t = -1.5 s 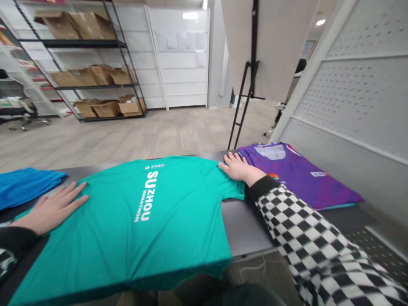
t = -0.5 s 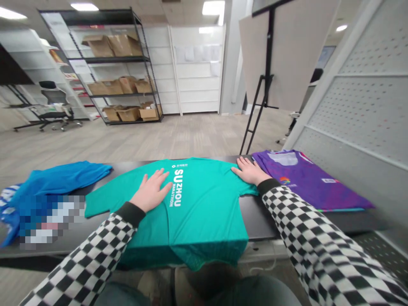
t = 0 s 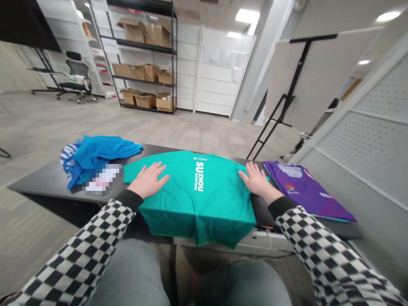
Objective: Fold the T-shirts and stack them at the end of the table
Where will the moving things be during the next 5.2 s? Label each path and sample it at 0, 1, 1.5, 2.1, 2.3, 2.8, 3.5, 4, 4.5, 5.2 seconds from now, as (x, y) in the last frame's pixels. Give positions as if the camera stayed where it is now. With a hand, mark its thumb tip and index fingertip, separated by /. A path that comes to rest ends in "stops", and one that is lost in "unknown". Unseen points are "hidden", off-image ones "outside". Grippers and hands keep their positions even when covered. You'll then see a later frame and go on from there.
teal Suzhou Marathon T-shirt: (198, 194) (200, 195) (199, 198) (199, 196) (198, 195) (198, 195) (199, 196) (179, 202) (180, 201) (185, 195)
left hand: (169, 177)/(166, 168) (182, 202)/(181, 184) (179, 206)/(178, 185) (172, 214)/(176, 188) (193, 220)/(199, 195) outside outside unknown
right hand: (239, 173)/(246, 165) (217, 202)/(221, 185) (216, 216)/(220, 191) (237, 212)/(236, 193) (272, 184)/(270, 182) unknown

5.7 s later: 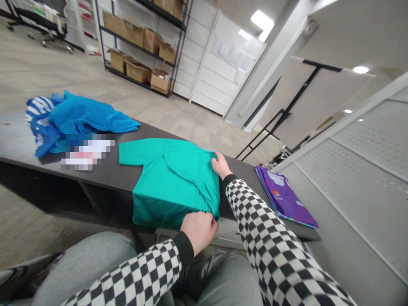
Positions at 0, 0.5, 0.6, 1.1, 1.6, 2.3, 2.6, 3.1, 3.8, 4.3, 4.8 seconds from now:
left hand: (213, 220)/(208, 227) (216, 228)/(213, 234) (217, 229)/(213, 236) (209, 228)/(208, 236) (214, 219)/(205, 229) (205, 216)/(198, 226) (212, 217)/(200, 228) (205, 218)/(195, 228) (216, 224)/(202, 229) (207, 206)/(198, 222) (209, 214)/(207, 217)

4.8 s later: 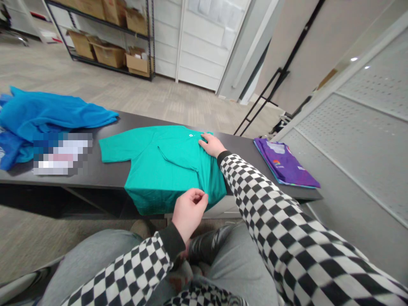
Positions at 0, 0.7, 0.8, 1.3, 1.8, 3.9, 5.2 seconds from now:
left hand: (208, 195)/(206, 198) (202, 190)/(200, 203) (203, 192)/(200, 206) (201, 194)/(202, 204) (198, 193)/(194, 206) unknown
right hand: (198, 141)/(200, 135) (198, 141)/(200, 135) (199, 141)/(200, 135) (199, 141)/(200, 135) (199, 141)/(200, 135) (196, 141)/(199, 133) (205, 142)/(210, 134)

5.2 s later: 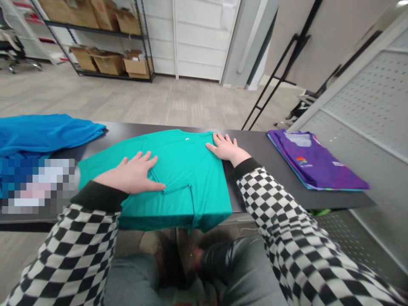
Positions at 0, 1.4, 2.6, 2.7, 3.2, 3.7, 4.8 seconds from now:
teal Suzhou Marathon T-shirt: (173, 178) (171, 179) (168, 190) (168, 188) (162, 191) (173, 184) (193, 192)
left hand: (164, 186)/(156, 158) (196, 213)/(195, 217) (193, 215)/(200, 202) (193, 215)/(200, 202) (182, 203)/(185, 191) (99, 159)/(100, 159) (199, 147)/(195, 142)
right hand: (206, 143)/(212, 133) (199, 148)/(203, 137) (224, 215)/(212, 202) (224, 215)/(212, 202) (215, 213)/(207, 193) (227, 157)/(223, 149) (228, 161)/(220, 153)

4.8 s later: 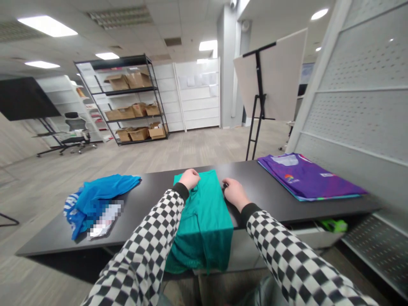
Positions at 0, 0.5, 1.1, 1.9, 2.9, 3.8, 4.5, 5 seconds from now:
left hand: (202, 180)/(199, 177) (178, 171)/(179, 169) (179, 178)/(183, 177) (181, 175)/(181, 177) (183, 176)/(180, 177) (190, 176)/(190, 176) (198, 188)/(197, 179) (200, 189)/(197, 178)
right hand: (227, 188)/(221, 183) (221, 183)/(219, 183) (218, 185)/(222, 187) (218, 184)/(217, 182) (219, 185)/(218, 182) (216, 171)/(214, 170) (221, 170)/(219, 173) (218, 173)/(216, 175)

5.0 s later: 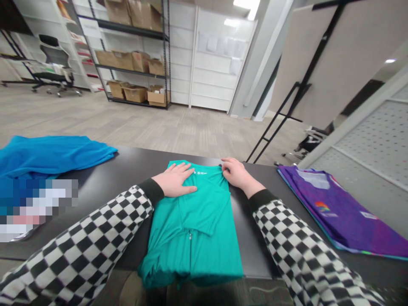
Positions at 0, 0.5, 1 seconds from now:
left hand: (197, 190)/(195, 171) (197, 189)/(195, 171) (192, 178)/(189, 164)

